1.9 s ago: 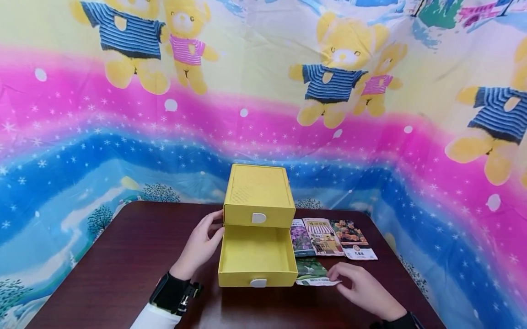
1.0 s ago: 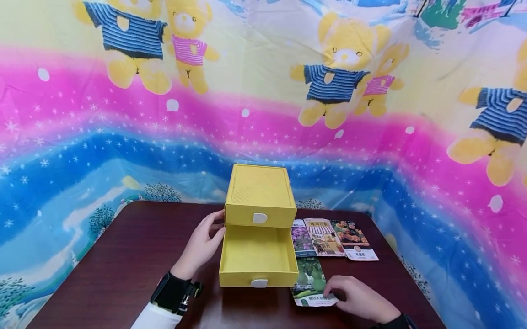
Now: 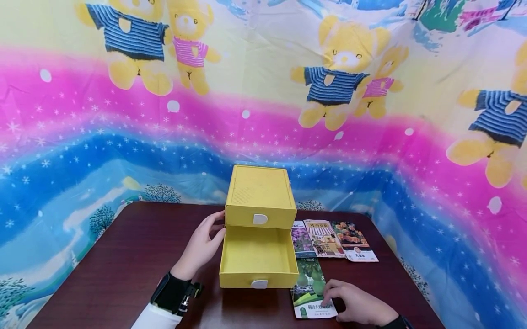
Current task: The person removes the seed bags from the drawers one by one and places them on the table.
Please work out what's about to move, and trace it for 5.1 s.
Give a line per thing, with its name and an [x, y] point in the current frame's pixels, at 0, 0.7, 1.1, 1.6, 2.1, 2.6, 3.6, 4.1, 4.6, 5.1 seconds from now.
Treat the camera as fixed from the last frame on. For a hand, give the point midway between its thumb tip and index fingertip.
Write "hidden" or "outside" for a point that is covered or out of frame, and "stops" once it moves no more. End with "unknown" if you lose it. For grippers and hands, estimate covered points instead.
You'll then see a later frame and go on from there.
yellow drawer with white handle: [259, 260] [259, 260] [259, 260] [259, 260] [258, 260] [258, 261] [259, 253] [258, 248] [258, 244] [258, 241]
left hand: [226, 221] [226, 222] [228, 226] [227, 239] [228, 254] [228, 253] [228, 243] [227, 241] [225, 238] [226, 234]
right hand: [328, 314] [322, 287] [309, 266] [296, 261] [290, 264] [289, 263] [291, 253] [291, 248] [289, 241] [288, 238]

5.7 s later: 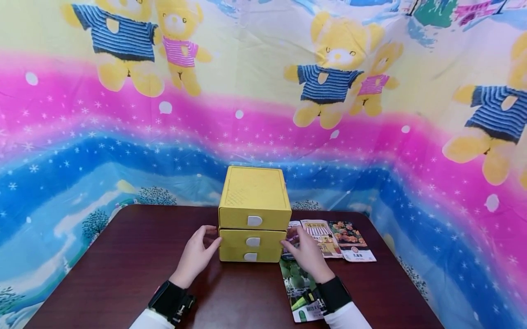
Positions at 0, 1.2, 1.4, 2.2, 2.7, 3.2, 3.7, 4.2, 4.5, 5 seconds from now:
yellow drawer with white handle: [250, 256] [250, 256] [250, 256] [250, 256] [250, 255] [249, 255] [250, 257] [250, 262] [250, 265] [250, 270]
right hand: [285, 239] [284, 240] [285, 239] [257, 261] [253, 267] [255, 266] [255, 270] [254, 279] [254, 286] [254, 297]

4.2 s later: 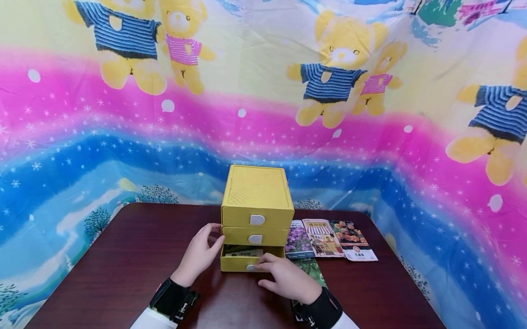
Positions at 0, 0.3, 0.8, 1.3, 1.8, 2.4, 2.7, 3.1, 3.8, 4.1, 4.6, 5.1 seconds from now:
yellow drawer with white handle: [252, 260] [252, 264] [252, 269] [252, 273] [253, 278] stops
seed bag with multicolored rose-like flowers: [245, 252] [245, 252] [245, 252] [245, 252] [245, 252] [245, 252] [245, 252] [245, 252] [245, 252] [245, 252] [232, 273] [231, 272]
right hand: [256, 277] [257, 284] [256, 295] [257, 304] [258, 314] [257, 314] [257, 299] [259, 287] [256, 287] [253, 288] [253, 291] [249, 289]

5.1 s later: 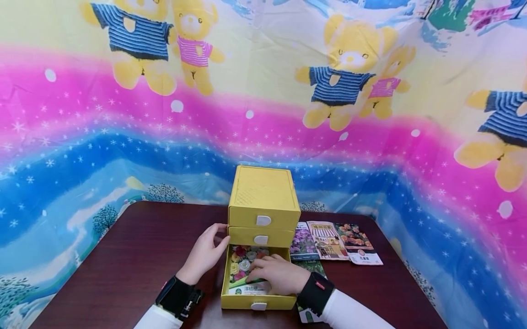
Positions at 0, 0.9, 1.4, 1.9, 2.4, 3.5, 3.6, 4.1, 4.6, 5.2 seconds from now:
seed bag with multicolored rose-like flowers: [247, 270] [249, 270] [249, 266] [251, 263] [256, 256] [316, 245] [322, 246] [341, 259] [345, 272] [350, 280]
right hand: [254, 289] [257, 288] [257, 274] [262, 270] [272, 260] [334, 247] [340, 248] [362, 265] [365, 281] [368, 297]

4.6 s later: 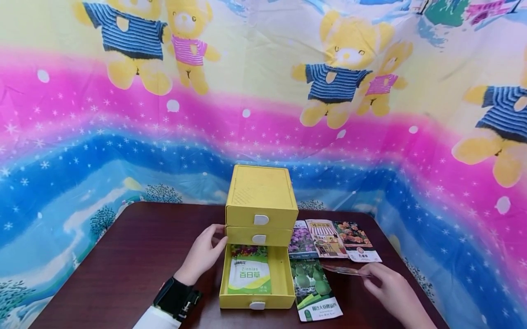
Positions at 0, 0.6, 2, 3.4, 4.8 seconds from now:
seed bag with multicolored rose-like flowers: [343, 271] [348, 278] [346, 290] [352, 284] [352, 284]
right hand: [363, 279] [366, 295] [360, 319] [353, 298] [279, 278]

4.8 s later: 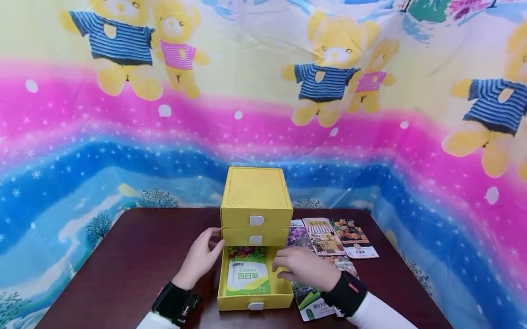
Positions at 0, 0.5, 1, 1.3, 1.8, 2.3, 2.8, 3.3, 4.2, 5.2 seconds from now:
light green and white seed bag: [248, 271] [248, 271] [247, 272] [247, 271] [247, 271] [247, 270] [249, 269] [251, 260] [272, 254] [321, 242]
right hand: [276, 277] [262, 288] [262, 287] [263, 289] [261, 290] [261, 286] [266, 281] [267, 268] [294, 247] [349, 240]

